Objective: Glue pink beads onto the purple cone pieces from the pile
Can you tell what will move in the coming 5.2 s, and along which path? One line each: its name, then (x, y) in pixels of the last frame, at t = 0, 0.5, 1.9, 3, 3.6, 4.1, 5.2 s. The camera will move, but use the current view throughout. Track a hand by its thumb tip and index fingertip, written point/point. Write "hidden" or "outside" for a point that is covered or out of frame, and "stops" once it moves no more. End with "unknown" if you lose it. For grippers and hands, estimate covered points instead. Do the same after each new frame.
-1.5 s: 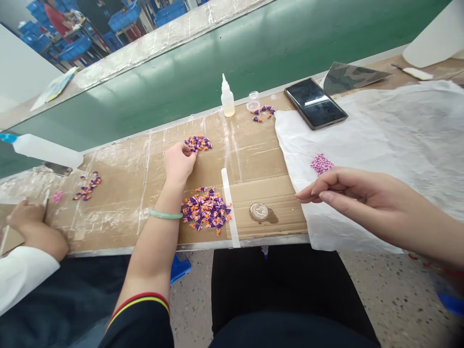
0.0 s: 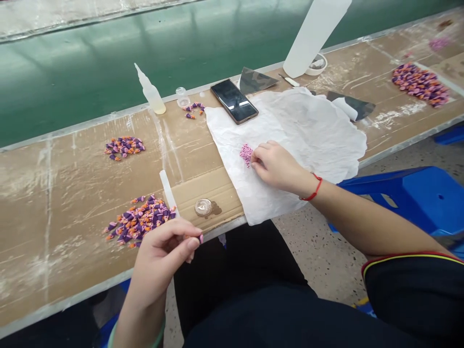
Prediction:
purple and orange cone piece: (199, 237) hidden (233, 223) (184, 240) (182, 247) (186, 250) (187, 252)
tiny pink bead: hidden hidden (235, 219) hidden (190, 241) (190, 247) (190, 248)
left hand: (198, 236)/(199, 237) (234, 212)/(238, 219) (228, 219)/(231, 230) (193, 243)/(186, 243) (186, 252)/(180, 251) (191, 258)/(184, 256) (195, 260)/(185, 254)
right hand: (255, 164)/(256, 169) (245, 201)/(247, 214) (240, 216)/(245, 224) (211, 206)/(216, 209) (195, 236)/(204, 241) (197, 245)/(206, 251) (202, 244)/(211, 258)

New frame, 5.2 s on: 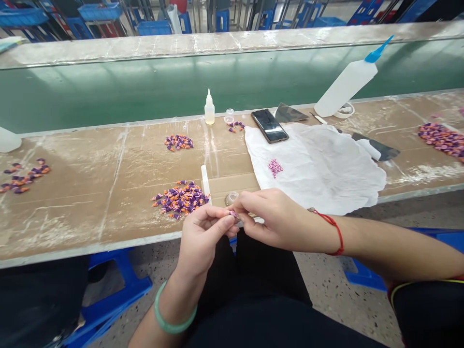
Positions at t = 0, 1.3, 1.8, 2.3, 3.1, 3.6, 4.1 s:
purple and orange cone piece: hidden hidden (167, 150) (173, 190) (201, 221) (233, 220) hidden
left hand: (241, 217)/(227, 219) (167, 145)/(172, 150) (169, 152)/(173, 154) (181, 193)/(172, 189) (201, 218)/(196, 219) (232, 211)/(231, 224) (262, 209)/(264, 218)
right hand: (241, 214)/(249, 223) (283, 179)/(279, 187) (291, 178)/(289, 181) (298, 180)/(292, 181) (278, 178)/(275, 182) (275, 184)/(273, 190) (272, 207)/(268, 218)

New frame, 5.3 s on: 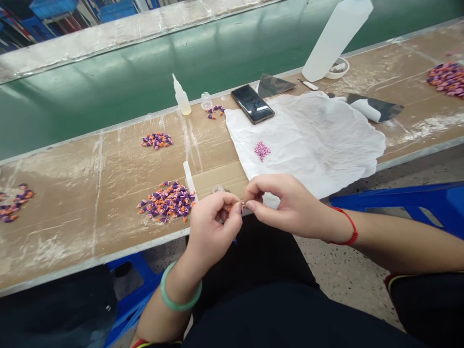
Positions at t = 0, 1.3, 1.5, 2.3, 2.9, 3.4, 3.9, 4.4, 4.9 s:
purple and orange cone piece: hidden (206, 220) (204, 219) (206, 221) (212, 219) (210, 219) (207, 217) (201, 202) hidden
tiny pink bead: (244, 204) hidden hidden (212, 218) (215, 216) (213, 216) (210, 215) (205, 200) hidden
left hand: (236, 205)/(240, 214) (213, 221)/(210, 221) (211, 221)/(208, 221) (210, 226)/(205, 222) (215, 224)/(210, 219) (216, 225)/(210, 223) (214, 221)/(207, 218) (202, 207)/(202, 203) (154, 152)/(153, 152)
right hand: (250, 203)/(253, 210) (223, 193)/(230, 198) (223, 191)/(230, 195) (217, 217)/(222, 220) (220, 218)/(223, 223) (222, 216)/(224, 225) (218, 213)/(227, 223) (235, 182)/(230, 189) (244, 168)/(243, 177)

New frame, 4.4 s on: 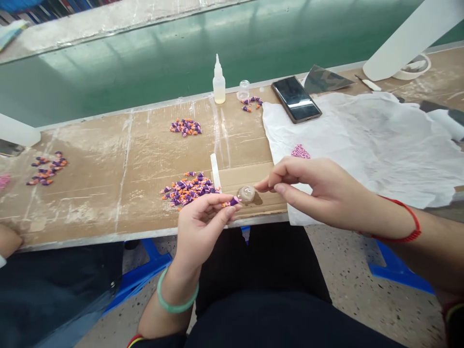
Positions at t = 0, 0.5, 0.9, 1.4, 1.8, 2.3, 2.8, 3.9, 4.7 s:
purple and orange cone piece: hidden hidden hidden (192, 161) (231, 210) (245, 220) (294, 219) (296, 233) (288, 233)
left hand: (234, 207)/(233, 202) (182, 138)/(180, 139) (184, 139)/(182, 133) (202, 163)/(194, 163) (234, 211)/(229, 211) (245, 215)/(241, 224) (294, 214)/(289, 194) (306, 227)/(294, 225) (274, 207)/(279, 217)
right hand: (277, 186)/(270, 193) (286, 172)/(280, 181) (297, 171)/(292, 179) (333, 155)/(329, 161) (303, 167)/(303, 172) (299, 166)/(299, 171) (308, 185)/(315, 193) (308, 217)/(296, 227) (281, 206)/(279, 209)

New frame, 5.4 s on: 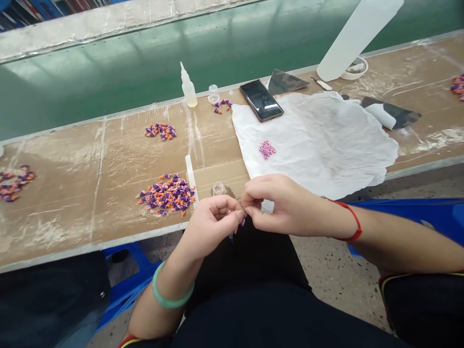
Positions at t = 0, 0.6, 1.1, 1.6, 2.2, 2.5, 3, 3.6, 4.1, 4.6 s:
purple and orange cone piece: (242, 221) (241, 214) (235, 211) (230, 209) (198, 213) (193, 212) (193, 217) (204, 220) (205, 218) (207, 217)
tiny pink bead: hidden (244, 205) (241, 206) (232, 205) (218, 209) (212, 210) (201, 214) (209, 217) stops
left hand: (251, 214)/(240, 220) (244, 207)/(237, 216) (235, 208)/(237, 220) (224, 206)/(227, 210) (201, 216)/(200, 217) (200, 217)/(195, 215) (199, 221)/(189, 219) (211, 226)/(202, 222) (211, 226)/(203, 222) (213, 223)/(207, 220)
right hand: (251, 207)/(257, 218) (252, 202)/(251, 210) (246, 207)/(249, 214) (237, 204)/(241, 212) (223, 189)/(230, 193) (221, 188)/(229, 193) (208, 213)/(213, 217) (218, 218)/(221, 225) (218, 217)/(219, 228) (219, 214)/(220, 226)

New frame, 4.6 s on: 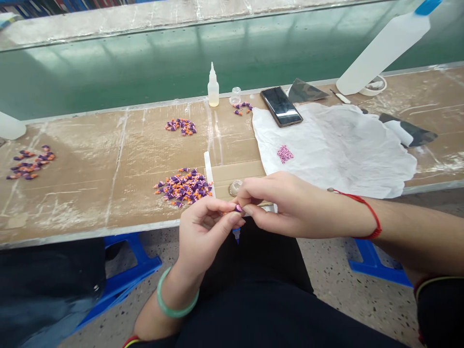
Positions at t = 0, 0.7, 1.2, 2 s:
purple and orange cone piece: (238, 208) (186, 184) hidden hidden
left hand: (244, 214)/(236, 211) (190, 182)/(192, 182) (182, 133)/(180, 130) (201, 168)/(191, 171)
right hand: (250, 206)/(250, 217) (287, 181)/(277, 188) (292, 173)/(279, 182) (293, 162)/(290, 165)

